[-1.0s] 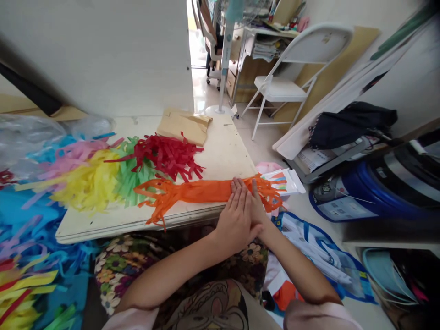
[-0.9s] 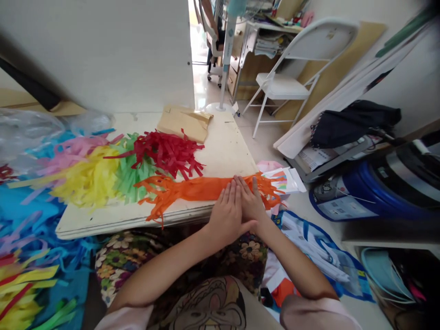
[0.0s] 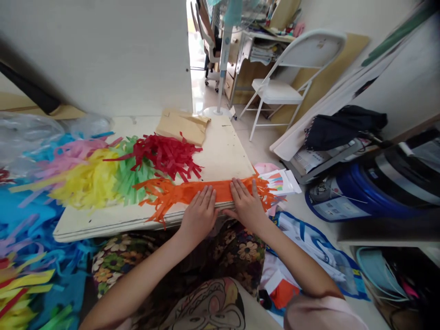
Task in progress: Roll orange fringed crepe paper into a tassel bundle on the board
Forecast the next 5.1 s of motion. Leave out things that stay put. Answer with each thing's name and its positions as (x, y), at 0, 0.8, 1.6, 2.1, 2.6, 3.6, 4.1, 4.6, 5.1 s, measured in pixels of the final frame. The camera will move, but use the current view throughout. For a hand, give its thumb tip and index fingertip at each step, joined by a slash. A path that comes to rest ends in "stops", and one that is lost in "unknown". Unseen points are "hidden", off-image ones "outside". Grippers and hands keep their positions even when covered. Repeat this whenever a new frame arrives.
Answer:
left hand: (218, 207)/(215, 191) (211, 207)/(216, 202) (207, 199)/(208, 205) (206, 191)/(200, 198) (205, 190)/(198, 197) (208, 187)/(208, 187) (209, 206)/(213, 196) (211, 217)/(210, 196) (218, 222)/(219, 197)
right hand: (224, 206)/(230, 183) (225, 206)/(222, 192) (213, 204)/(215, 206) (234, 197)/(237, 203) (237, 191)/(246, 197) (234, 187)/(236, 189) (224, 207)/(218, 191) (223, 205)/(213, 189) (238, 202)/(231, 188)

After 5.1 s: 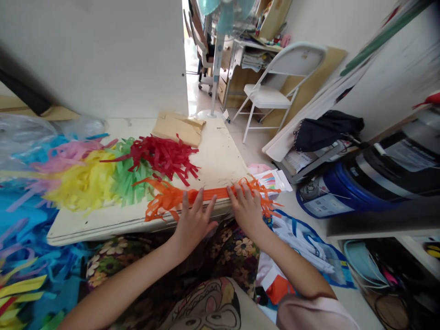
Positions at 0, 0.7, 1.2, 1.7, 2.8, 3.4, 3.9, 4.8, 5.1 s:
left hand: (216, 219)/(217, 194) (230, 214)/(230, 193) (214, 208)/(214, 194) (210, 206)/(213, 202) (196, 193)/(190, 202) (198, 193)/(191, 198) (203, 203)/(206, 197) (219, 213)/(213, 193) (215, 217)/(202, 192)
right hand: (235, 199)/(228, 187) (235, 206)/(229, 187) (228, 204)/(229, 188) (218, 201)/(218, 203) (226, 195)/(234, 198) (226, 193)/(232, 196) (217, 192)/(218, 194) (230, 199)/(224, 187) (230, 200)/(223, 188)

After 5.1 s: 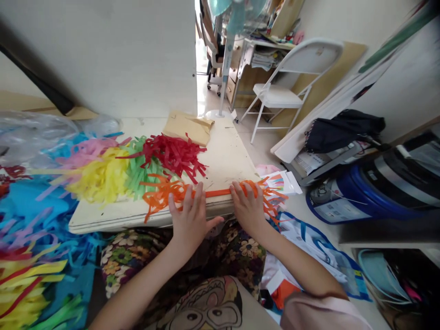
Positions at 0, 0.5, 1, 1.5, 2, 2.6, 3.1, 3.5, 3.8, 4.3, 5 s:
left hand: (222, 216)/(209, 191) (251, 229)/(246, 202) (219, 204)/(216, 194) (214, 205)/(214, 203) (205, 202)/(204, 204) (195, 198)/(196, 203) (199, 193)/(195, 199) (206, 193)/(203, 195) (213, 199)/(210, 203) (212, 197)/(208, 202) (199, 195)/(194, 201)
right hand: (237, 200)/(230, 188) (232, 199)/(228, 187) (236, 199)/(230, 187) (223, 205)/(219, 201) (224, 200)/(225, 202) (232, 196)/(235, 197) (234, 194)/(237, 198) (232, 193)/(232, 196) (233, 194)/(233, 198) (217, 199)/(218, 201) (231, 195)/(236, 197)

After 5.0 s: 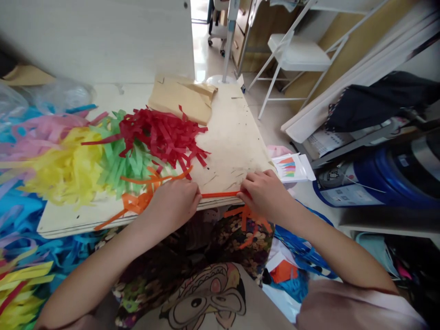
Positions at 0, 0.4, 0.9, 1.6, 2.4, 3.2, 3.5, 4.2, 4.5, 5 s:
orange fringed crepe paper: (219, 194) (218, 194) (219, 194) (212, 192) (216, 192) outside outside (193, 307) (192, 312) outside
left hand: (198, 192)/(193, 198) (198, 190)/(191, 196) (200, 191)/(200, 197) (204, 214)/(210, 197) (203, 210)/(207, 200) outside (195, 310)/(207, 289) (178, 293)/(193, 268) outside/(205, 312) outside/(187, 315)
right hand: (239, 191)/(244, 192) (239, 189)/(246, 193) (237, 189)/(236, 192) (220, 206)/(209, 186) (239, 201)/(234, 185) (254, 319)/(257, 318) (219, 306)/(222, 299) (206, 287)/(211, 273) (221, 314)/(223, 301) (198, 323)/(203, 302)

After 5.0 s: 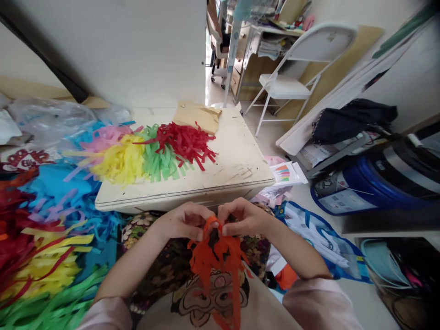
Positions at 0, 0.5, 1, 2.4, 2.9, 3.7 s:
orange fringed crepe paper: (216, 247) (214, 245) (210, 237) (218, 207) (217, 211) (221, 235)
left hand: (203, 238)/(214, 230) (209, 232)/(208, 215) (212, 222)/(209, 218) (214, 201)/(213, 202) (211, 207)/(203, 209) (200, 220)/(200, 225)
right hand: (221, 235)/(222, 233) (212, 226)/(214, 225) (211, 220)/(213, 219) (222, 202)/(222, 206) (221, 207)/(223, 210) (218, 216)/(217, 220)

